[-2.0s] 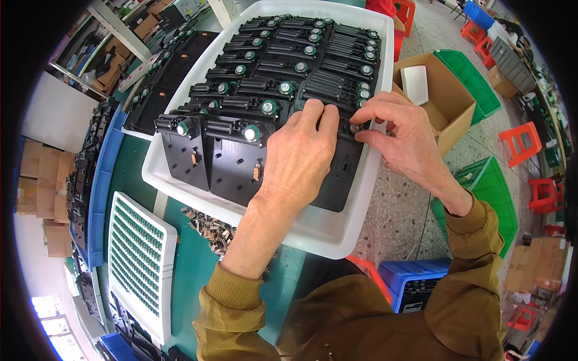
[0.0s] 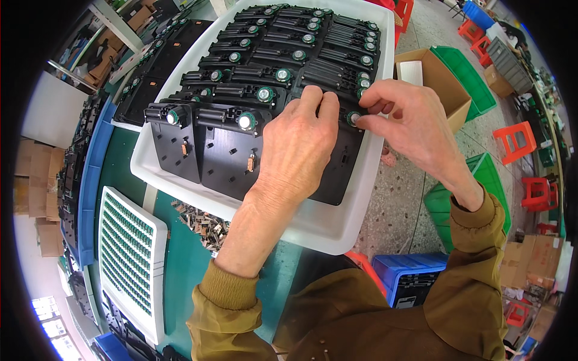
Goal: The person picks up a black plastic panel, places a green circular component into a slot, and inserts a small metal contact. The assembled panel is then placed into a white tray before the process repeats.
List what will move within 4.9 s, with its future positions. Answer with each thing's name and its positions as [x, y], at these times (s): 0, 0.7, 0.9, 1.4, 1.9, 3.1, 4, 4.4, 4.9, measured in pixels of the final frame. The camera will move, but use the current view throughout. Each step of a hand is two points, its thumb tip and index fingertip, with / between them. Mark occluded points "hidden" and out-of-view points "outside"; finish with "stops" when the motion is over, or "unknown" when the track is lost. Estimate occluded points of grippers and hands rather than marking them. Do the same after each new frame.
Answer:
black plastic panel: [334, 161] [333, 144] [335, 136] [338, 132] [337, 144] [337, 143] [330, 160] stops
small metal contact: hidden hidden hidden hidden hidden [330, 220] [353, 145] [343, 150] [344, 150]
left hand: [311, 142]/[324, 112] [308, 129]/[319, 102] [311, 122]/[318, 101] [311, 119]/[325, 85] [313, 117]/[319, 102] [315, 112]/[324, 85] [311, 131]/[324, 103] [314, 132]/[323, 109] [313, 120]/[322, 98]
right hand: [365, 124]/[373, 112] [346, 190]/[343, 183] [341, 194]/[346, 192] [335, 190]/[338, 186] [335, 209]/[343, 206] [338, 211]/[338, 205] [363, 152]/[342, 142] [357, 154]/[343, 145] [357, 151]/[348, 146]

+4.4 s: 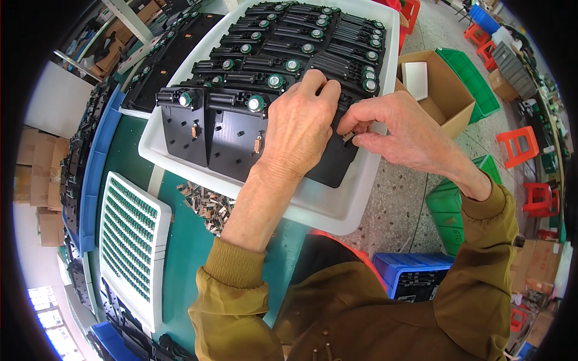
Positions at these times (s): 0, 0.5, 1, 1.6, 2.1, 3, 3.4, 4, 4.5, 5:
black plastic panel: [334, 149] [336, 146] [336, 147] [341, 145] [341, 154] [338, 158] [338, 157] [339, 158] [339, 159] [338, 150]
small metal contact: [348, 137] [348, 137] [345, 135] [350, 136] [347, 140] [342, 147] hidden hidden hidden [349, 146]
left hand: [319, 121]/[329, 98] [319, 109]/[328, 89] [322, 105]/[330, 85] [321, 106]/[331, 85] [322, 109]/[331, 92] [323, 109]/[332, 89] stops
right hand: [361, 141]/[348, 132] [361, 139]/[353, 133] [360, 136]/[352, 130] [360, 140]/[361, 134] [359, 141]/[362, 139] [355, 143]/[352, 141] [356, 135]/[354, 135] [369, 139]/[361, 136] [363, 136]/[357, 137] [366, 124]/[363, 124]

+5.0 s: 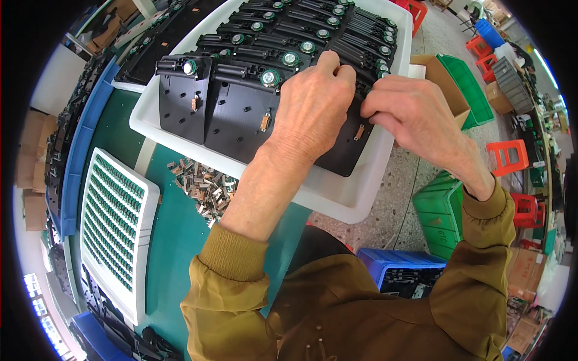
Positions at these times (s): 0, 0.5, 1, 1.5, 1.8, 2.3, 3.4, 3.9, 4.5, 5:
black plastic panel: hidden hidden hidden hidden hidden hidden hidden outside [119, 343] [115, 341]
left hand: [336, 94]/[344, 75] [330, 100]/[342, 79] [326, 101]/[341, 80] [327, 105]/[342, 82] [325, 105]/[341, 82] [323, 116]/[341, 83] [253, 258]/[248, 230] [258, 239]/[247, 223] [248, 240]/[218, 216] [243, 237]/[221, 221]
right hand: [377, 115]/[375, 114] [396, 110]/[395, 104] [392, 116]/[391, 108] [393, 117]/[392, 109] [394, 116]/[392, 108] [393, 118]/[392, 110] [294, 193]/[267, 182] [143, 308]/[135, 301] [119, 327]/[103, 309] [111, 323]/[103, 309]

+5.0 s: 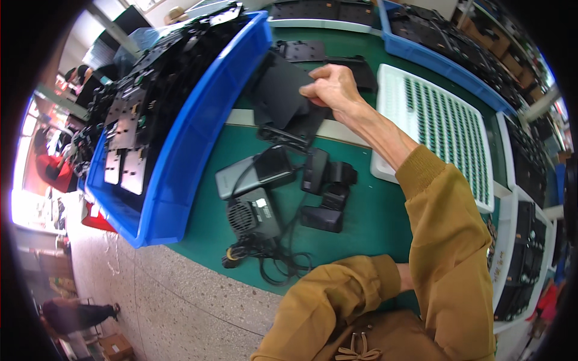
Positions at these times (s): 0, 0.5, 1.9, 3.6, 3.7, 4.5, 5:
black plastic panel: [284, 90] [504, 249] [424, 250] [430, 255] stops
green circular component: hidden hidden [416, 114] [436, 217] [436, 218] [453, 224] [463, 227]
left hand: [447, 271]/[464, 259] [457, 260]/[463, 256] [415, 227]/[429, 215] [410, 224]/[427, 212] stops
right hand: [302, 88]/[312, 76] [484, 267]/[492, 275] [421, 122]/[417, 116] [441, 220]/[439, 213] [441, 221]/[439, 213] [457, 238]/[458, 238] [468, 230]/[465, 220]

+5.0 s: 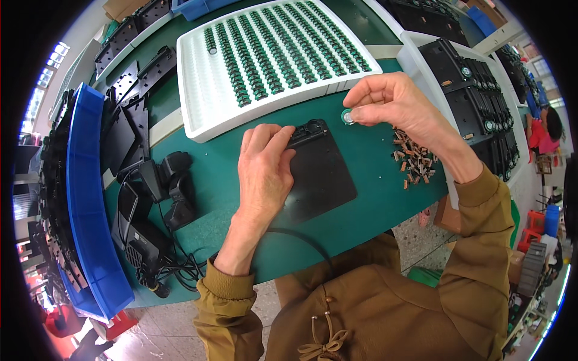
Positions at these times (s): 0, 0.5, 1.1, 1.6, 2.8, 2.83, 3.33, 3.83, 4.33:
black plastic panel: [316, 171] [314, 172] [305, 180] [305, 180] [308, 174] stops
green circular component: [349, 116] [334, 128] [303, 137] [297, 125] [319, 124] stops
left hand: [287, 153]/[291, 130] [287, 153]/[291, 130] [297, 150]/[292, 141] [227, 129]/[227, 132] [256, 143]/[258, 126] [257, 144]/[258, 127] [263, 147]/[265, 132] [266, 149]/[269, 135] [269, 148]/[277, 139]
right hand: [356, 115]/[347, 108] [337, 123]/[324, 120] [309, 130]/[296, 129] [303, 122]/[289, 117] [323, 124]/[316, 117] [322, 124]/[316, 118] [324, 123]/[321, 117] [321, 126]/[320, 117] [323, 128]/[322, 117]

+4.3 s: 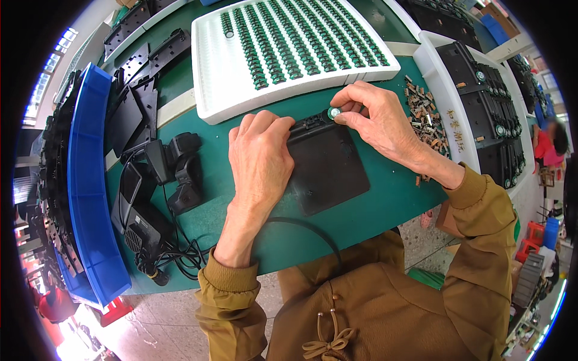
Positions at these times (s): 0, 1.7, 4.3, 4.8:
black plastic panel: [325, 164] [325, 165] [341, 184] [341, 184]
right hand: [339, 117]/[338, 107] [346, 114]/[344, 106] [448, 197]/[405, 95] [509, 189]/[439, 31]

